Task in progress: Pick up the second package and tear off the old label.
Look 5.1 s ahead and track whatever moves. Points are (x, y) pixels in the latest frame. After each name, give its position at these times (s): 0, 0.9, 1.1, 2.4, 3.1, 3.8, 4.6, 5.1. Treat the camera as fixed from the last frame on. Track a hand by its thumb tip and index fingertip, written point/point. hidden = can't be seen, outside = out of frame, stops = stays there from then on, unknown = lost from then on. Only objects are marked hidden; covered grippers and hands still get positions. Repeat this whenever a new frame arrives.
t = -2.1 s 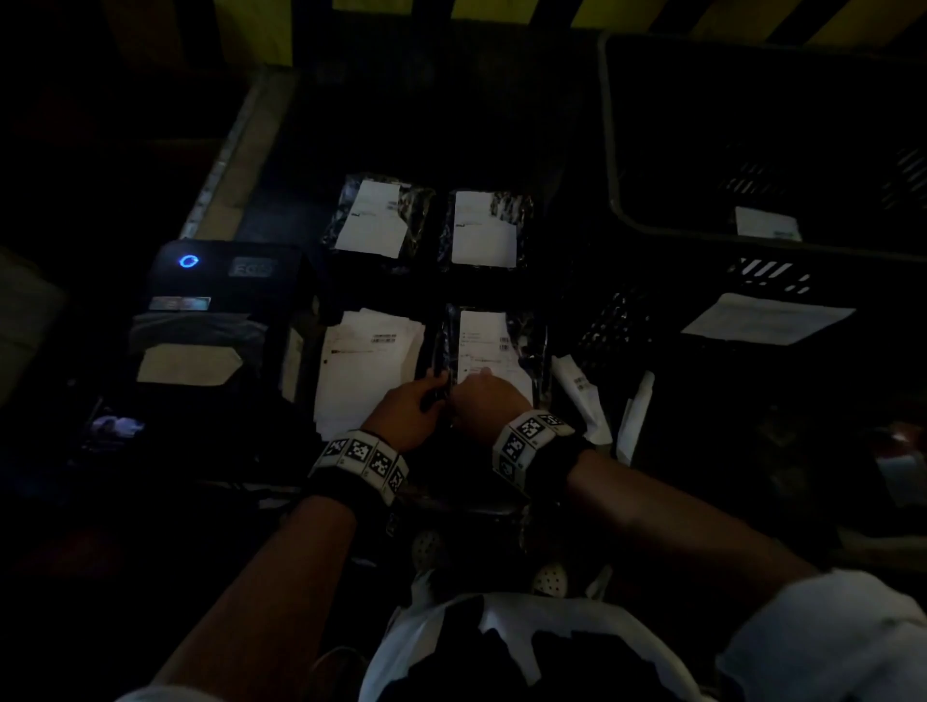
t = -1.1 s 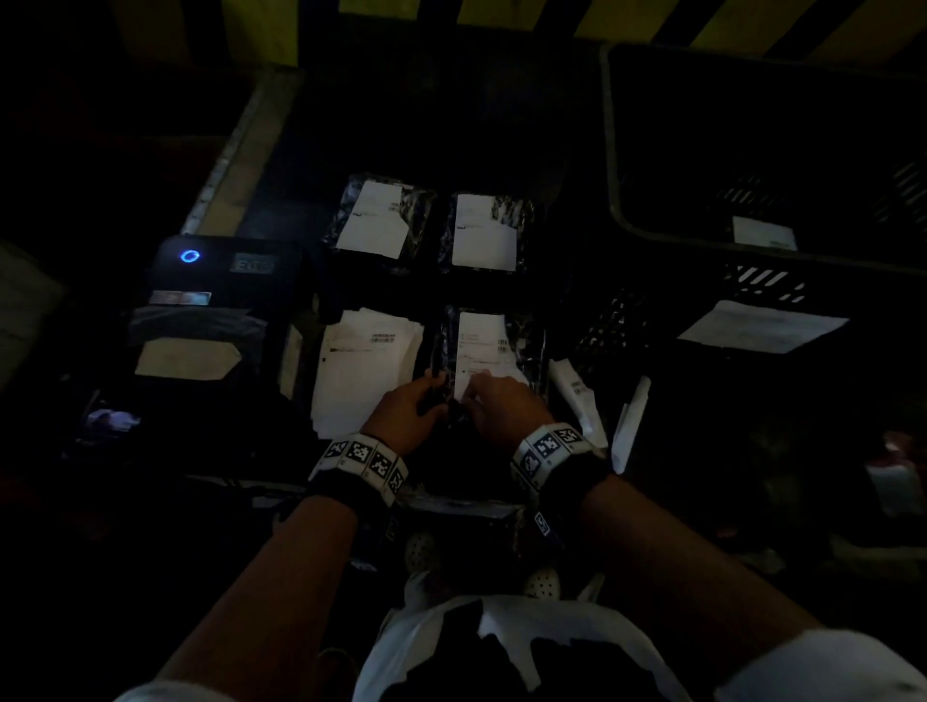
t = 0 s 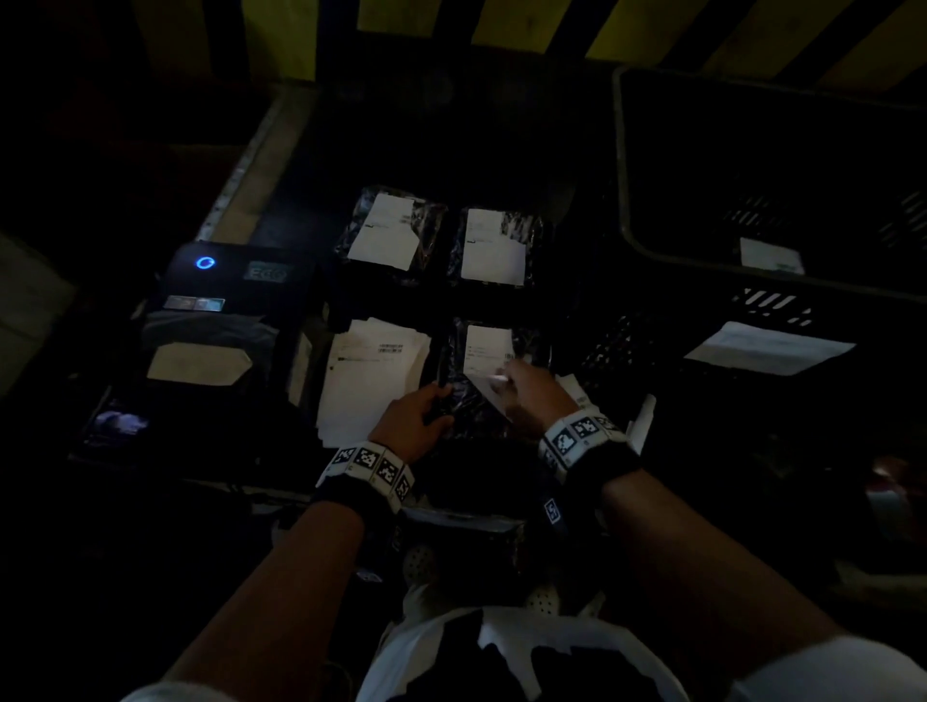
black plastic-wrapped package: (490, 379) (497, 379) (498, 381) (509, 384) (508, 385) (510, 384) (502, 382) (490, 383)
torn old white label: (488, 362) (498, 359) (500, 358) (524, 356) (543, 352) (562, 351) (650, 464) (590, 410)
left hand: (452, 416)/(449, 383) (490, 405)/(464, 347) (491, 404)/(467, 346) (497, 402)/(469, 347) (493, 402)/(467, 348) (496, 405)/(468, 350) (492, 408)/(463, 356) (482, 406)/(452, 355)
right hand: (495, 379)/(503, 381) (503, 366)/(514, 395) (493, 359)/(514, 403) (538, 353)/(555, 378) (555, 339)/(580, 357) (570, 338)/(601, 354) (648, 391)/(625, 393) (570, 430)/(578, 406)

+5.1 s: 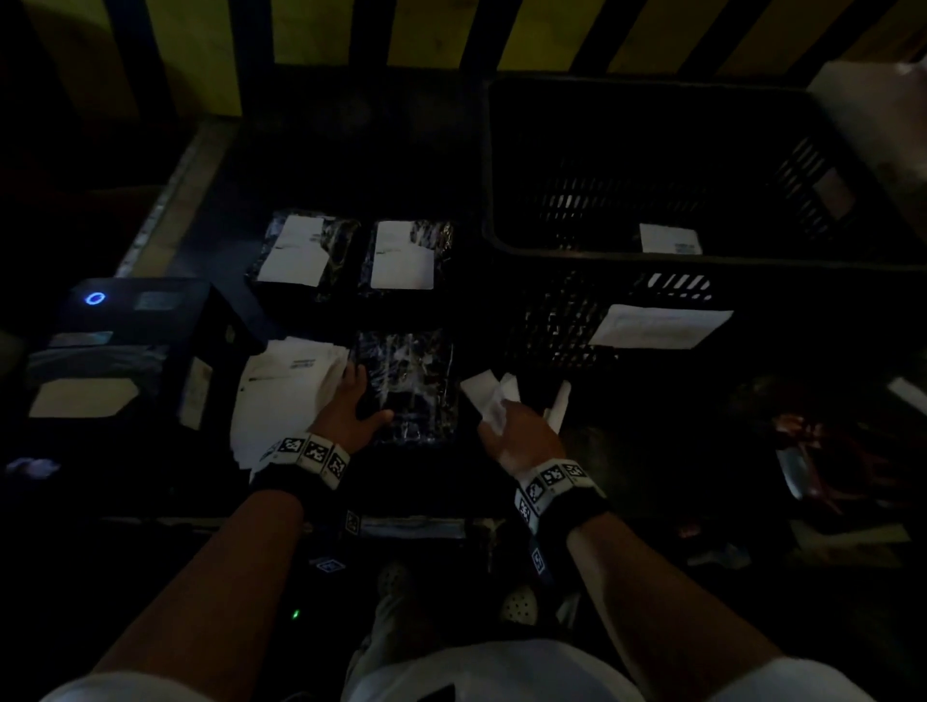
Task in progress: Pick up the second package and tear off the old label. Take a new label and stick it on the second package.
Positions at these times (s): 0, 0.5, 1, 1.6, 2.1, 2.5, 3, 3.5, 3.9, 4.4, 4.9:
torn old white label: (498, 401) (491, 410) (496, 408) (495, 421) stops
new white barcode label: (285, 397) (285, 397) (285, 397) (285, 397) (287, 396) (290, 393) (317, 323) (450, 261) (461, 275) (456, 288) (419, 304)
left hand: (391, 409)/(361, 363) (392, 411)/(364, 363) (391, 403)/(370, 364) (284, 433)/(257, 387) (280, 451)/(258, 397) (280, 444)/(259, 395) (310, 332)/(317, 297) (419, 289)/(439, 267) (433, 295)/(447, 267) (433, 304)/(439, 292) (388, 270)/(393, 283)
right hand: (480, 423)/(492, 399) (456, 444)/(496, 409) (452, 444)/(507, 406) (345, 400)/(342, 396) (292, 413)/(313, 429) (304, 399)/(316, 425) (344, 302)/(347, 323) (427, 272)/(424, 302) (463, 289)/(448, 304) (447, 296)/(436, 304) (462, 288)/(450, 303)

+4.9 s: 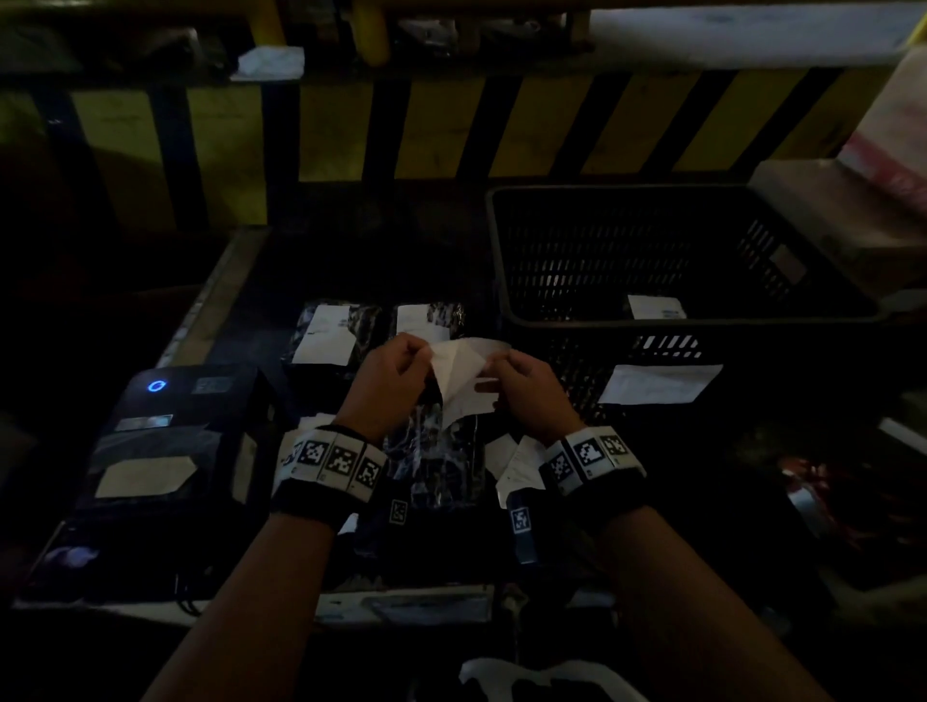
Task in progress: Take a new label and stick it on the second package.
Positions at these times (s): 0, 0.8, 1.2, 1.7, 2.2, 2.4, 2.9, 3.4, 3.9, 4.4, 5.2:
new white barcode label: (452, 373) (394, 360) (389, 378) (413, 383) (405, 387) (431, 356) (405, 445) (421, 443) (425, 447) stops
white label backing paper: (482, 373) (532, 401) (576, 460) hidden hidden hidden (565, 460) stops
left hand: (427, 346)/(432, 356) (328, 325)/(331, 334) (347, 348)/(350, 361) (374, 370)/(378, 370) (393, 438)/(369, 387) (387, 472)/(355, 409) (380, 432)/(386, 430) (398, 429)/(398, 427) (405, 435)/(397, 417) (405, 437)/(398, 419) (409, 459)/(399, 426)
right hand: (489, 358)/(480, 371) (594, 422)/(585, 435) (586, 414)/(589, 437) (480, 376)/(478, 401) (449, 352)/(443, 354) (465, 337)/(464, 334) (433, 396)/(435, 398) (444, 408)/(455, 410) (445, 414)/(458, 416) (455, 411)/(469, 408) (452, 463)/(465, 458)

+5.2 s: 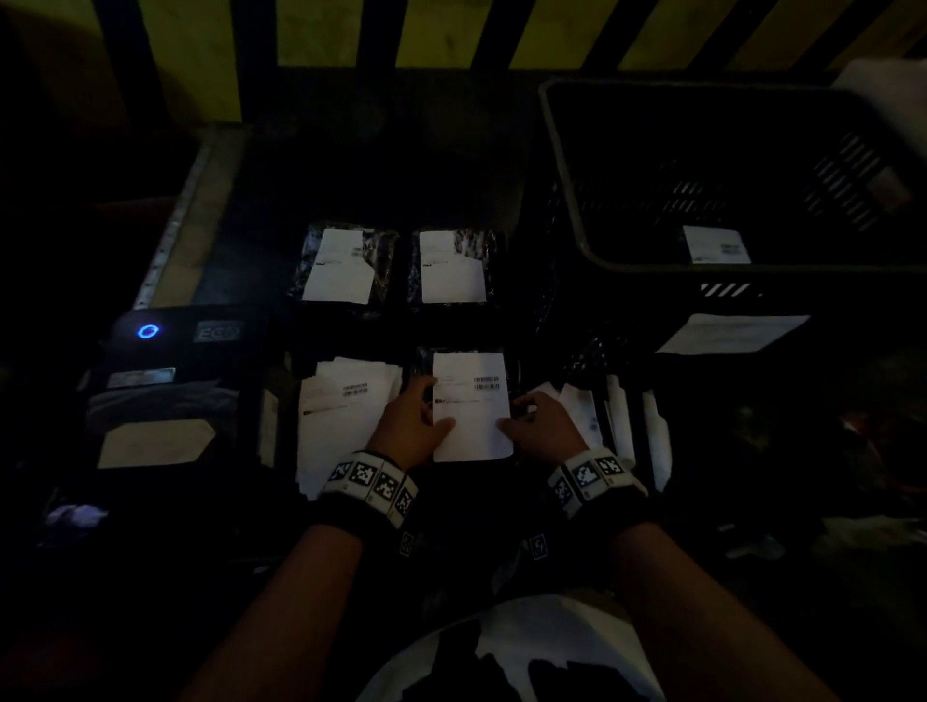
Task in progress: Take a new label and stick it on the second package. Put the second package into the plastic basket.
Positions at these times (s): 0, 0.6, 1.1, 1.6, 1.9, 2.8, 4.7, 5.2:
black plastic-wrapped package: (472, 407) (471, 406) (470, 406) (466, 405) (461, 388) hidden hidden hidden
new white barcode label: (471, 407) (470, 406) (470, 406) (469, 405) (464, 387) hidden hidden hidden
left hand: (452, 416)/(436, 377) (443, 397)/(444, 362) (444, 428)/(425, 381) (434, 442)/(424, 406) (424, 417)/(426, 398) unknown
right hand: (498, 419)/(510, 413) (481, 392)/(479, 362) (499, 418)/(513, 389) (500, 414)/(516, 412) (503, 381)/(515, 399) unknown

